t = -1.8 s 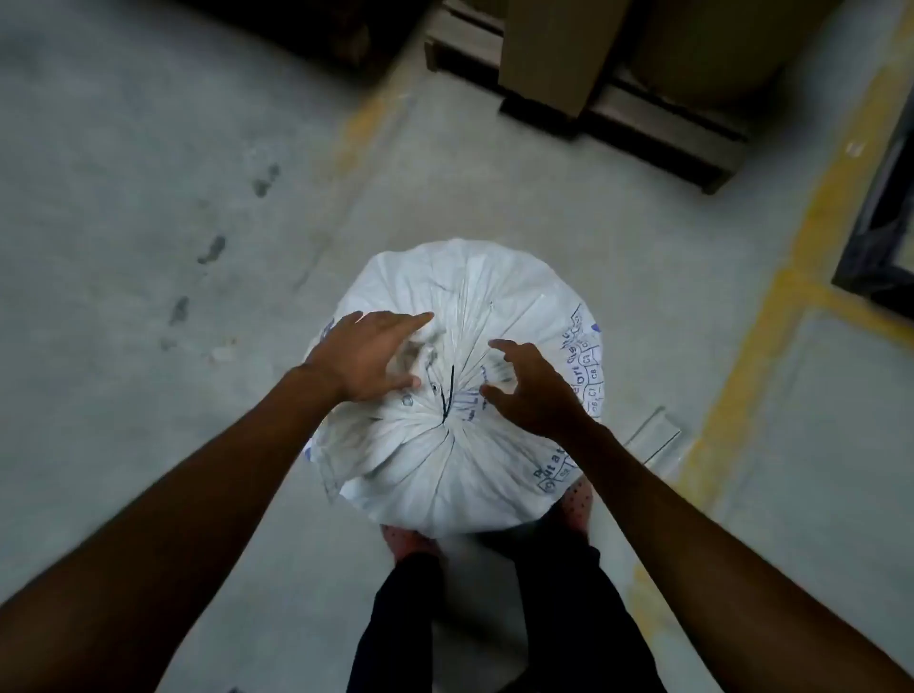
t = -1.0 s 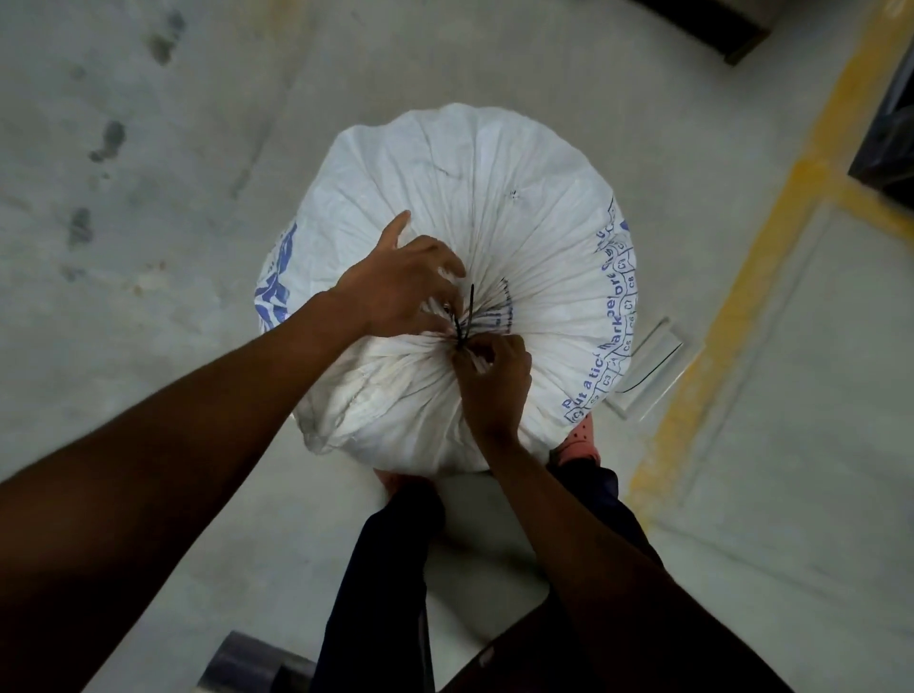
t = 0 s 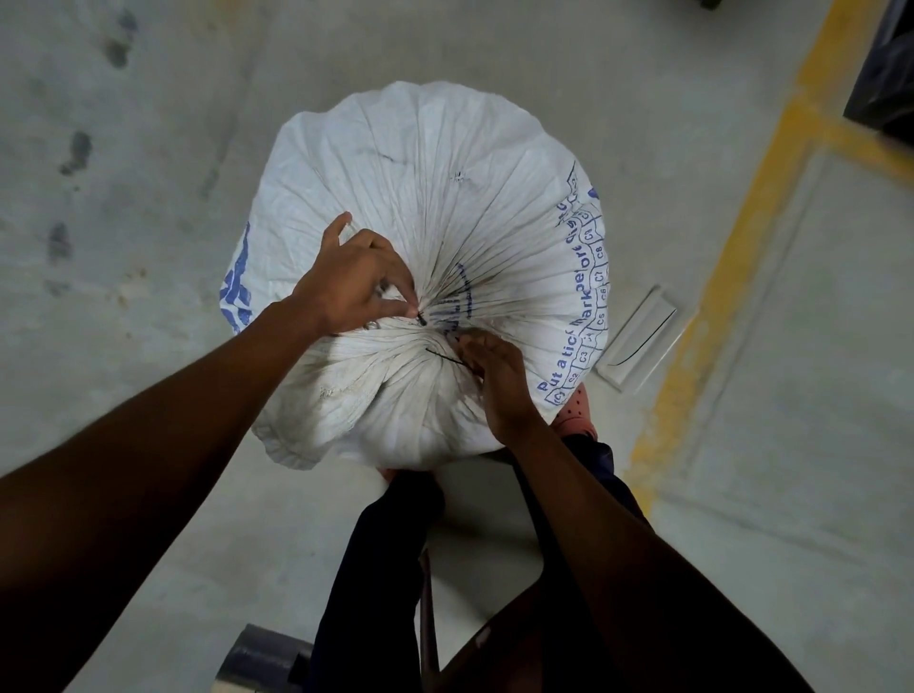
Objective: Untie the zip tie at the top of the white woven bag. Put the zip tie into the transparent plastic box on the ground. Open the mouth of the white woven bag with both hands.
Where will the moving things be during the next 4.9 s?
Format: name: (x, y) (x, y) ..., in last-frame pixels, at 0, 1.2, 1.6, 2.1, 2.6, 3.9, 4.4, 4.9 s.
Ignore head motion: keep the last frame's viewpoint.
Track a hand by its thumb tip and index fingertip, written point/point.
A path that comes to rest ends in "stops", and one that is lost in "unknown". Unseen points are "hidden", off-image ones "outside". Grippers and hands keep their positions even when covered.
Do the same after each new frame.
black zip tie: (427, 332) (431, 310) (493, 304) (689, 267) (725, 332) (653, 341) (653, 341) hidden
left hand: (418, 311)/(413, 300) (423, 310)/(416, 301) (435, 296)/(430, 291) (652, 285)/(642, 296) (704, 337)/(700, 337) (668, 323)/(708, 266) (720, 198)/(748, 46) (441, 331)/(352, 201)
right hand: (456, 340)/(458, 352) (446, 310)/(448, 309) (550, 312)/(559, 314) (693, 308)/(680, 306) (722, 354)/(719, 352) (679, 338)/(727, 295) (760, 230)/(825, 85) (480, 348)/(438, 199)

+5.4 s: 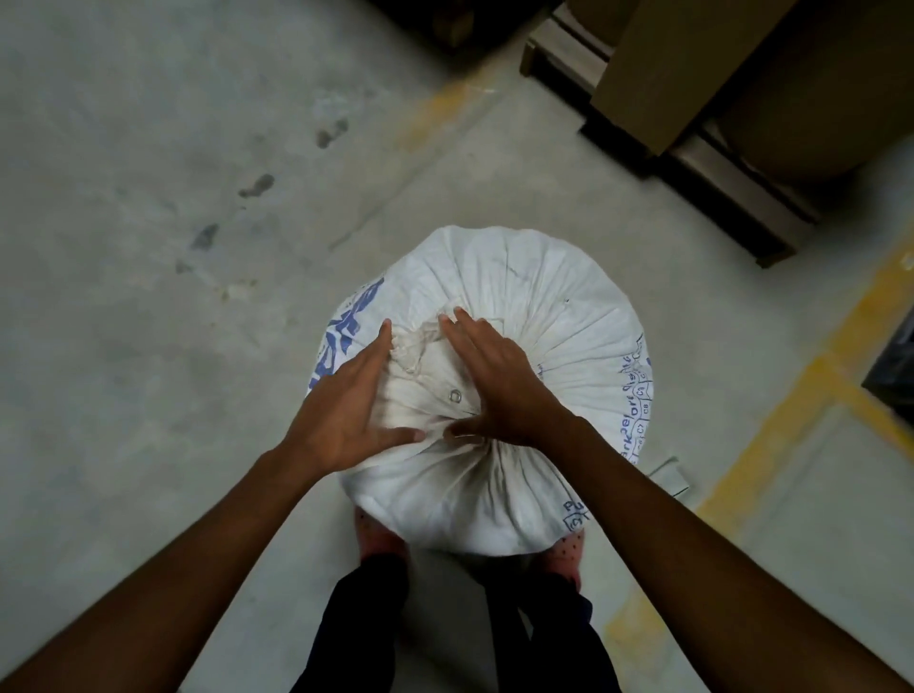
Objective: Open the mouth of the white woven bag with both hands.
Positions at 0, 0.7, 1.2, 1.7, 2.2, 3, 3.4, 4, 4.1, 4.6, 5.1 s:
left hand: (429, 437)/(388, 325) (387, 435)/(387, 397) (391, 436)/(393, 391) (419, 454)/(419, 406) (476, 476)/(466, 418) (493, 519)/(489, 455) (488, 505)/(469, 453) (475, 495)/(473, 431) (460, 518)/(458, 470) (475, 590)/(486, 537) (476, 594)/(467, 555)
right hand: (439, 439)/(448, 319) (446, 487)/(431, 420) (469, 513)/(460, 436) (485, 482)/(487, 410) (527, 478)/(509, 441) (581, 537)/(574, 483) (561, 539)/(578, 481) (576, 464)/(591, 397) (584, 489)/(599, 442) (605, 546)/(571, 511) (609, 581)/(597, 555)

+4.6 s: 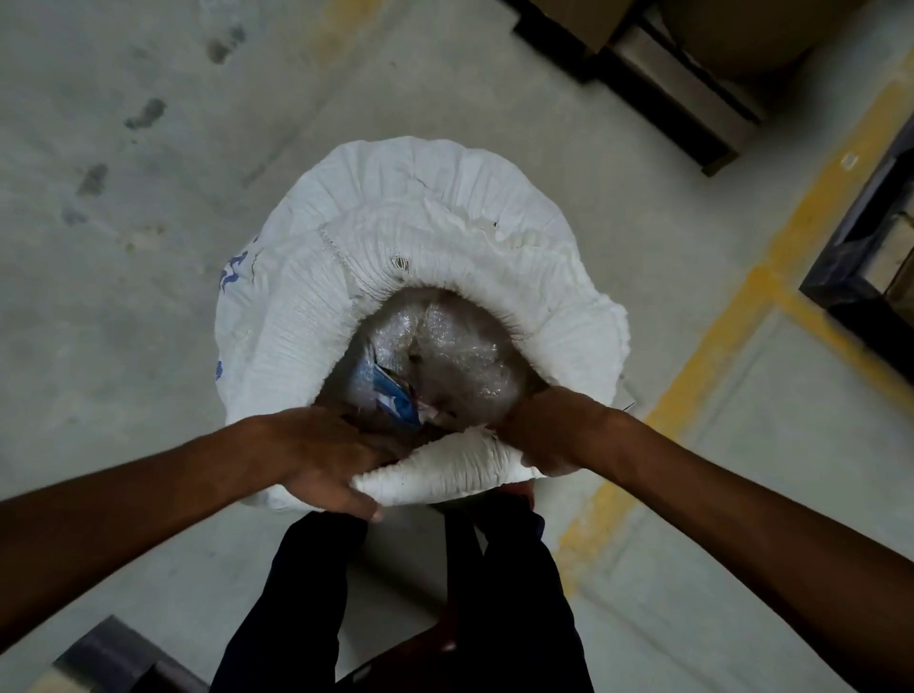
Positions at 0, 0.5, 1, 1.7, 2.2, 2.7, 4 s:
white woven bag with blue print: (418, 326) (411, 331) (413, 312) (425, 290) (421, 267) (413, 278) (403, 312)
left hand: (383, 514)/(402, 462) (385, 517)/(383, 482) (406, 331)/(399, 257) (391, 220)/(365, 167) (354, 199)/(334, 104) (355, 263)/(354, 232) (345, 462)/(312, 434)
right hand: (525, 458)/(494, 429) (523, 489)/(517, 467) (499, 339)/(512, 279) (523, 245)/(562, 190) (543, 240)/(542, 142) (493, 279)/(495, 194) (503, 473)/(481, 432)

